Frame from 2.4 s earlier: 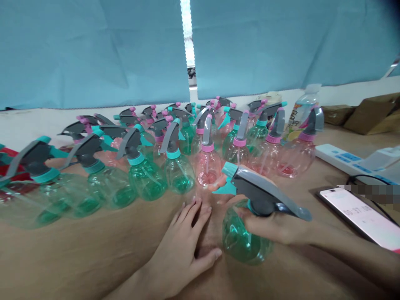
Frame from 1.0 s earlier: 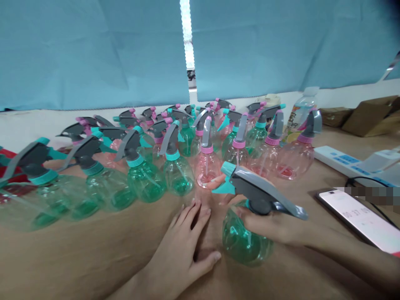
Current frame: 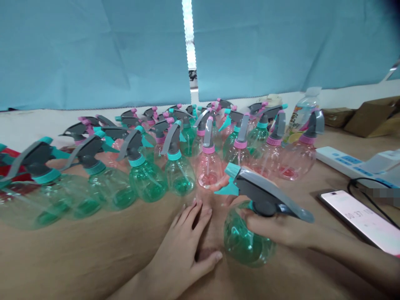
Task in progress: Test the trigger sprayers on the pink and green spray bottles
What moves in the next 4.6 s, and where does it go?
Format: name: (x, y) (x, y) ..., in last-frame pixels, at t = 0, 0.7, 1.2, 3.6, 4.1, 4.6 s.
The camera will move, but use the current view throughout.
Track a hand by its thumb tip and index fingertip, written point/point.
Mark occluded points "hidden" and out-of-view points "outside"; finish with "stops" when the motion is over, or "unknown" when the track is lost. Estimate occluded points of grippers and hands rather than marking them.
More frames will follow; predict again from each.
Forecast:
right hand: (247, 217)/(222, 199) (247, 214)/(254, 217) (245, 213)/(214, 190) (251, 211)/(262, 209) (235, 208)/(211, 177) (234, 207)/(210, 181)

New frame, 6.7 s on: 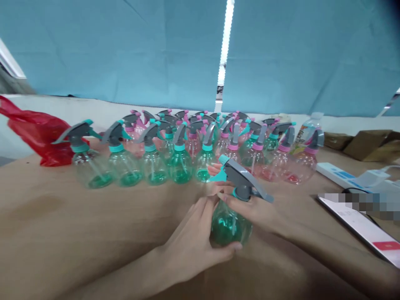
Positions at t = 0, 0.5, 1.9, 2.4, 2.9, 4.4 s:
green spray bottle with grey and teal trigger: (234, 211) (98, 244) hidden (53, 167) stops
green spray bottle with grey and teal trigger: (88, 161) (88, 161) hidden (70, 197) (119, 242) (245, 194)
left hand: (238, 245)/(230, 195) (119, 257)/(112, 225) unknown
right hand: (222, 195)/(210, 183) (54, 261)/(72, 210) unknown

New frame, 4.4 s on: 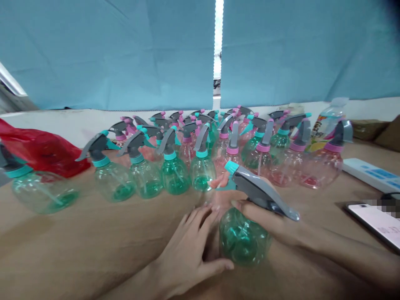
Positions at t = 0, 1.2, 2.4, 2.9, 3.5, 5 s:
green spray bottle with grey and teal trigger: (247, 220) (245, 210) (241, 214) (247, 216) (244, 212) (241, 215)
left hand: (234, 271)/(224, 210) (232, 261)/(228, 210) stops
right hand: (239, 207)/(220, 195) (225, 205)/(220, 207) (226, 204)/(217, 189) (237, 201)/(230, 206) (227, 205)/(233, 215) (231, 209)/(211, 183)

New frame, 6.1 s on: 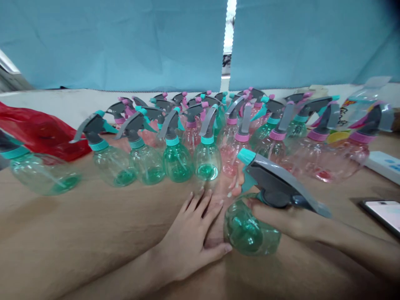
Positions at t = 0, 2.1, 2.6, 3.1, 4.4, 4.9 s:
green spray bottle with grey and teal trigger: (258, 212) (257, 210) (260, 209) (257, 202) stops
right hand: (248, 204)/(241, 195) (246, 202)/(227, 186) (251, 202)/(247, 194) (242, 189)/(232, 189) (240, 185)/(229, 162) (245, 185)/(249, 185)

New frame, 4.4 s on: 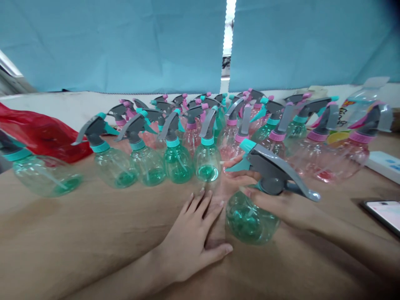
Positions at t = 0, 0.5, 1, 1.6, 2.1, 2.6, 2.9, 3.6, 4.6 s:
green spray bottle with grey and teal trigger: (257, 203) hidden hidden hidden hidden (12, 204) (35, 189) (50, 178) outside
green spray bottle with grey and teal trigger: (112, 160) (112, 160) (112, 160) (112, 160) (112, 160) (112, 160) (112, 169) (114, 169) (142, 237)
left hand: (232, 251)/(224, 203) (230, 249)/(224, 203) (230, 249)/(223, 202) (173, 289)/(161, 225) (74, 261)/(54, 231) (68, 197)/(53, 182) (79, 187)/(67, 174) (81, 177)/(72, 166) (147, 278)/(143, 224)
right hand: (240, 185)/(229, 163) (245, 185)/(249, 185) unknown

